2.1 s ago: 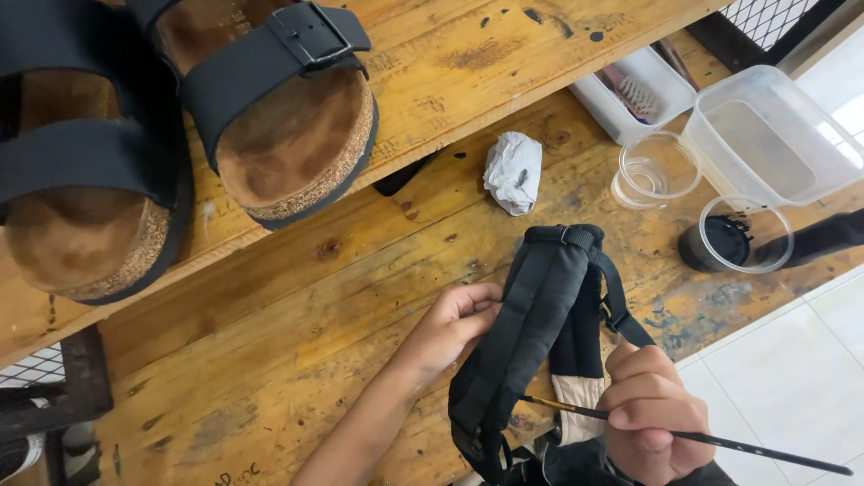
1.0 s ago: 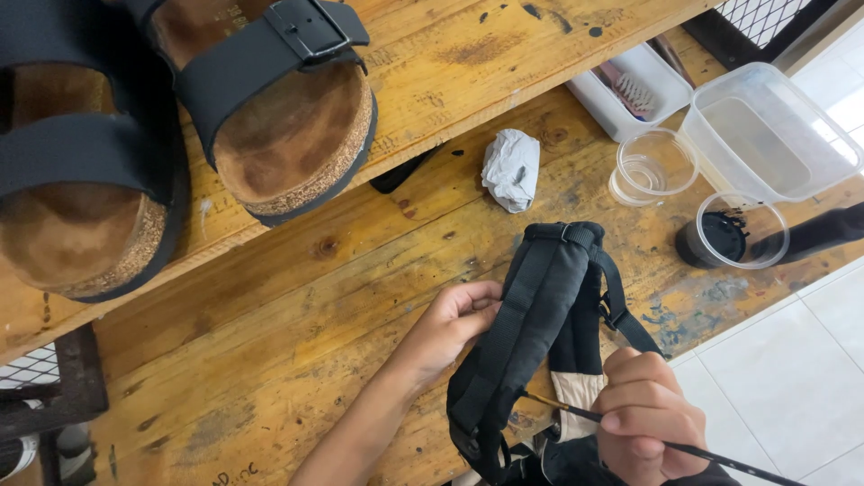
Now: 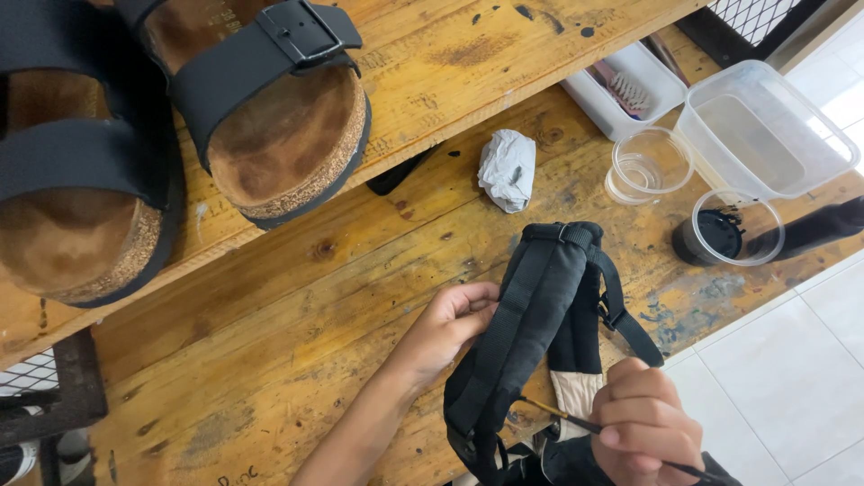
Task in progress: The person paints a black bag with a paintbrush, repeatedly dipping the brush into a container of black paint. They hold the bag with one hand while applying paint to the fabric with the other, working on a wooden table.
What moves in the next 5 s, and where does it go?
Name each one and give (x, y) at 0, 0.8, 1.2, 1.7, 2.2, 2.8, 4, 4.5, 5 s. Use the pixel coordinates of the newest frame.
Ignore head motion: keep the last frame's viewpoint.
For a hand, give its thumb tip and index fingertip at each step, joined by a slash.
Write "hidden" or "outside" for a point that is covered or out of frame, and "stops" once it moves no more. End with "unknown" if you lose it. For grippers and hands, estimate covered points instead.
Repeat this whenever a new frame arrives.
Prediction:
thin black paintbrush: (641, 452) (642, 454) (841, 410) (801, 254) (799, 248) (823, 262) (677, 399) (679, 419) (692, 428)
right hand: (647, 460)/(608, 435) (651, 465)/(607, 443) (814, 385)/(787, 371) (796, 241)/(763, 240) (790, 234)/(760, 235) (820, 245)/(778, 245) (665, 400)/(626, 391) (666, 422)/(625, 411) (677, 427)/(634, 409)

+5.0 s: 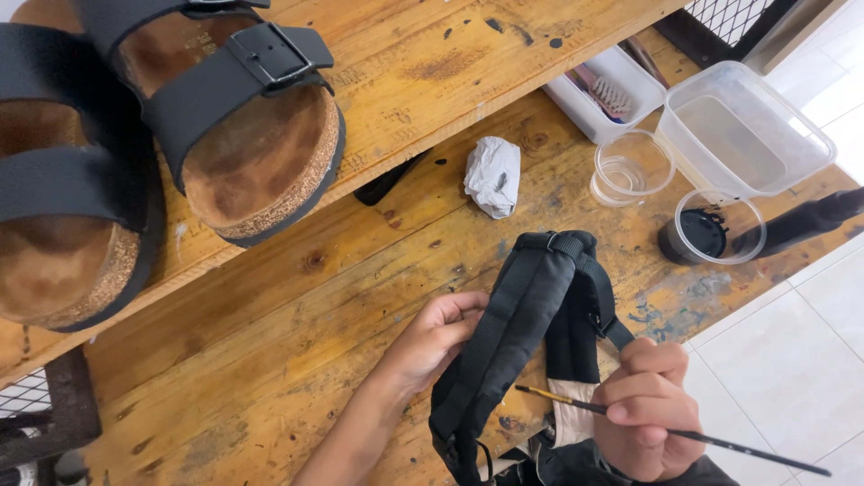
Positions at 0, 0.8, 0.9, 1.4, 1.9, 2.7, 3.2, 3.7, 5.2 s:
black bag with padded straps: (506, 343) (507, 344) (506, 344) (506, 344) (506, 344) (502, 335) (492, 328) stops
thin black paintbrush: (671, 429) (669, 438) (657, 446) (584, 437) (570, 446) (823, 277) (778, 249) (772, 246) (840, 275)
left hand: (490, 316)/(509, 312) (491, 317)/(510, 312) (493, 317)/(511, 315) (491, 318)/(510, 314) (492, 317)/(508, 316) (489, 315)/(506, 305) (484, 315)/(504, 299) (485, 313)/(506, 296) (479, 311)/(492, 295)
right hand: (655, 429)/(615, 413) (654, 437)/(611, 415) (648, 447)/(606, 427) (622, 483)/(593, 452) (597, 463)/(588, 457) (811, 257)/(772, 257) (773, 234)/(746, 233) (763, 233)/(742, 237) (860, 270)/(824, 266)

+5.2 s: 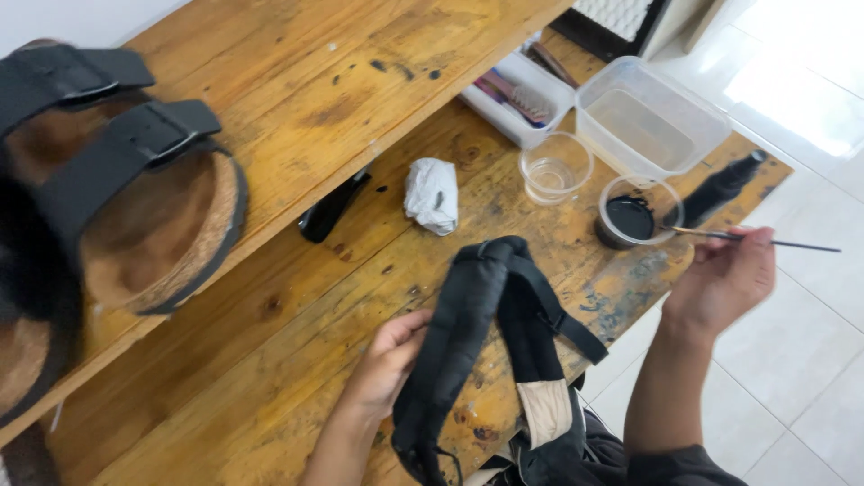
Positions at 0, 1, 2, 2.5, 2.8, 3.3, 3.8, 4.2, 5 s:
black bag with padded straps: (451, 351) (473, 373) (469, 372) (466, 373) (466, 372) (467, 372) (467, 371) (469, 371) (435, 342)
thin black paintbrush: (751, 240) (591, 405) (603, 434) (588, 440) (573, 450) (583, 450) (585, 448) (588, 441) (701, 227)
left hand: (435, 330)/(448, 312) (459, 351)/(461, 351) (456, 349)/(459, 349) (454, 350)/(455, 353) (454, 350)/(453, 354) (451, 346)/(457, 350) (453, 345)/(459, 348) (453, 346)/(461, 350) (427, 329)/(442, 312)
right hand: (765, 232)/(736, 234) (567, 412)/(546, 415) (583, 436)/(556, 431) (592, 450)/(567, 435) (580, 461)/(555, 447) (585, 452)/(562, 447) (593, 458)/(565, 445) (586, 443)/(560, 433) (691, 217)/(670, 221)

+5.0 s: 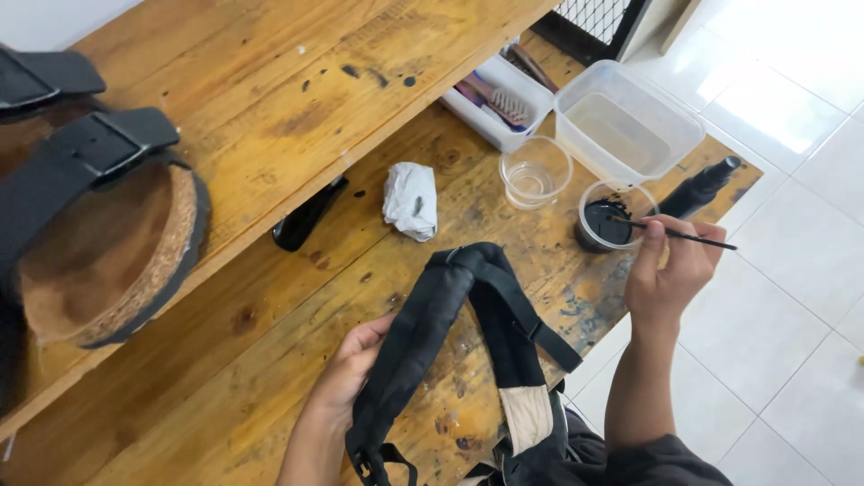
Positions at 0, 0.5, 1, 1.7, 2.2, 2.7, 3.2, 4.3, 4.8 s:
black bag with padded straps: (412, 351) (417, 350) (432, 358) (457, 372) (454, 380) (451, 385) stops
thin black paintbrush: (672, 232) (664, 226) (670, 226) (596, 427) (548, 454) (545, 466) (502, 485) (498, 481) outside
left hand: (403, 339)/(418, 320) (410, 338)/(426, 319) (424, 343)/(432, 341) (440, 377)/(432, 380) (435, 393)/(421, 387) (432, 397)/(424, 382) (429, 399)/(421, 389) (429, 400)/(417, 396) (427, 401)/(416, 400)
right hand: (663, 223)/(642, 225) (654, 216)/(638, 221) (657, 214)/(642, 221) (600, 425)/(576, 430) (520, 462)/(507, 462) (528, 467)/(525, 469) (506, 477)/(511, 482) (503, 464)/(509, 482) outside

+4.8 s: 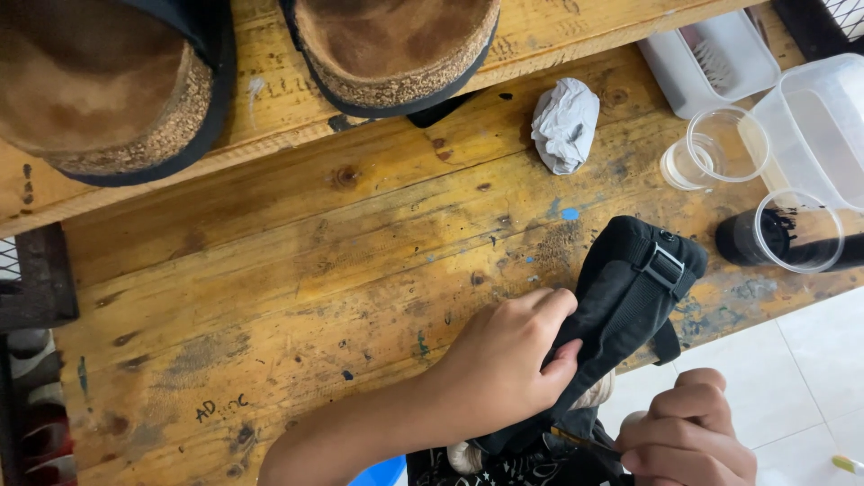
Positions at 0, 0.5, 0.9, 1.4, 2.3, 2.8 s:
thin black paintbrush: (614, 459) (640, 451) (613, 467) (616, 462) (640, 456) (626, 463)
right hand: (642, 455)/(634, 459) (672, 446)/(648, 452) (625, 441)/(636, 468) (624, 410)/(636, 463) (658, 429)/(667, 463) (649, 444)/(657, 472)

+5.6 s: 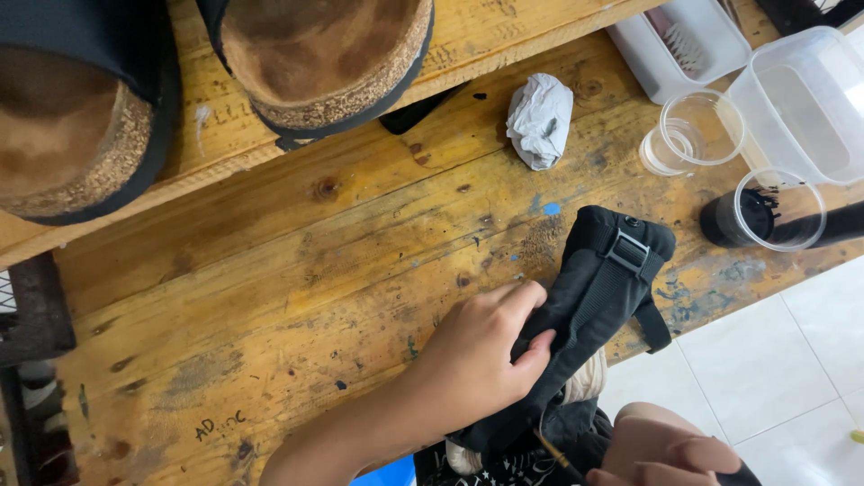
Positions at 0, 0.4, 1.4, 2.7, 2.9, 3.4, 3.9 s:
black bag with padded straps: (575, 332) (568, 325) (568, 298) (549, 311) stops
thin black paintbrush: hidden outside (855, 229) (756, 401) (761, 404) (741, 419) (724, 424)
left hand: (549, 335)/(540, 320) (546, 317)/(534, 314) (533, 299)/(530, 302) (541, 287)/(558, 283) stops

